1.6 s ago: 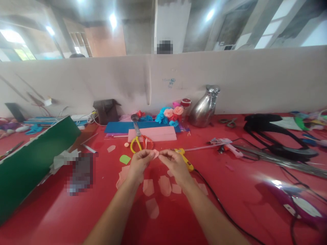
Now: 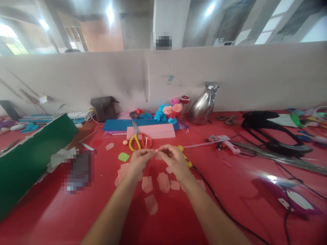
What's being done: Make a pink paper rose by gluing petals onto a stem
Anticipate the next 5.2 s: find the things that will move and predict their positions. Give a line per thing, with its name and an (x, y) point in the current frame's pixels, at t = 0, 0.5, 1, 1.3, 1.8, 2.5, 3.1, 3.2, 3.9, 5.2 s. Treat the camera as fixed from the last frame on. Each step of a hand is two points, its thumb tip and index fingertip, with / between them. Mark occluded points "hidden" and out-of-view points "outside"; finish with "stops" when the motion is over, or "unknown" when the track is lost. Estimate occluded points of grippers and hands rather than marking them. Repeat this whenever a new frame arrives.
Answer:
right hand: (159, 151)/(159, 151) (161, 152)/(160, 149) (159, 151)/(160, 149) (160, 151)/(159, 151) (160, 152)/(160, 152) (160, 152)/(159, 151) (161, 152)/(159, 155) (160, 153)/(159, 155) (161, 151)/(159, 152) (173, 149)/(171, 152)

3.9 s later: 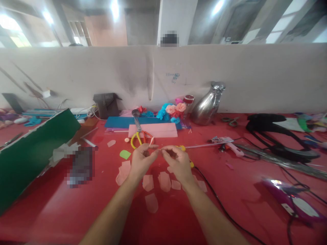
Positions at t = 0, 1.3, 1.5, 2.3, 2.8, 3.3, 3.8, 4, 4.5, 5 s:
pink paper petal: (159, 150) (155, 150) (152, 150) (154, 152) (159, 154) (154, 157) stops
yellow hot glue gun: (183, 149) (183, 149) (183, 149) (183, 149) (183, 149) (180, 152) (184, 143) (188, 141) (177, 151) (171, 153)
left hand: (158, 150)/(158, 147) (155, 148)/(153, 149) (154, 147)/(151, 147) (155, 149)/(151, 150) (159, 153)/(155, 153) (152, 155)/(151, 157) (150, 157)/(150, 157) stops
right hand: (163, 151)/(161, 151) (176, 148)/(173, 152) (181, 169)/(180, 170) (158, 156)/(158, 152) (161, 152)/(162, 153) (181, 160)/(183, 156) (179, 154)/(177, 148) (181, 149)/(180, 148) (173, 154)/(172, 156) (168, 160)/(167, 156)

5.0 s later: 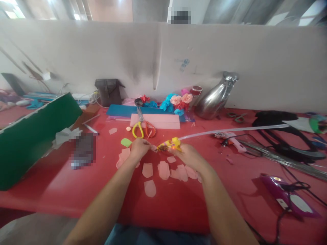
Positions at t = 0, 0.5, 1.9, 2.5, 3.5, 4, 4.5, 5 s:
pink paper petal: (154, 148) (154, 148) (155, 148) (155, 149) (160, 146) (166, 135) stops
yellow hot glue gun: (173, 144) (173, 144) (174, 143) (179, 139) (187, 138) stops
thin stem with pink bud: (150, 134) (150, 134) (150, 134) (150, 134) (161, 139) (160, 131) (164, 136) (164, 136)
left hand: (151, 147)/(152, 148) (156, 147)/(153, 149) (155, 148)/(153, 149) (153, 149)/(153, 149) (160, 148)/(159, 143) (158, 136)/(159, 141) (161, 138)/(159, 144) (162, 138)/(161, 141)
right hand: (170, 150)/(169, 146) (169, 149)/(168, 147) (171, 147)/(170, 144) (178, 138)/(178, 143) (165, 147)/(161, 150) (171, 132)/(167, 134) stops

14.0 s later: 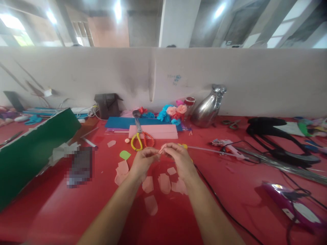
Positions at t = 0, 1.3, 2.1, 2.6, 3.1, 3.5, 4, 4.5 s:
pink paper petal: (162, 150) (152, 144) (154, 147) (154, 148) (153, 147) (153, 146) (154, 144) hidden
thin stem with pink bud: (160, 152) (153, 147) (155, 151) (155, 150) (154, 151) (154, 150) (154, 148) (144, 141)
left hand: (161, 155)/(161, 153) (156, 149)/(153, 149) (159, 153)/(155, 152) (159, 153)/(156, 151) (156, 152)/(154, 152) (155, 151)/(155, 150) (155, 151)/(156, 148) (146, 144)/(145, 144)
right hand: (165, 148)/(163, 149) (154, 153)/(152, 154) (155, 153)/(150, 152) (155, 153)/(150, 152) (154, 154)/(149, 151) (154, 153)/(149, 151) (153, 153)/(148, 151) (152, 156)/(148, 155)

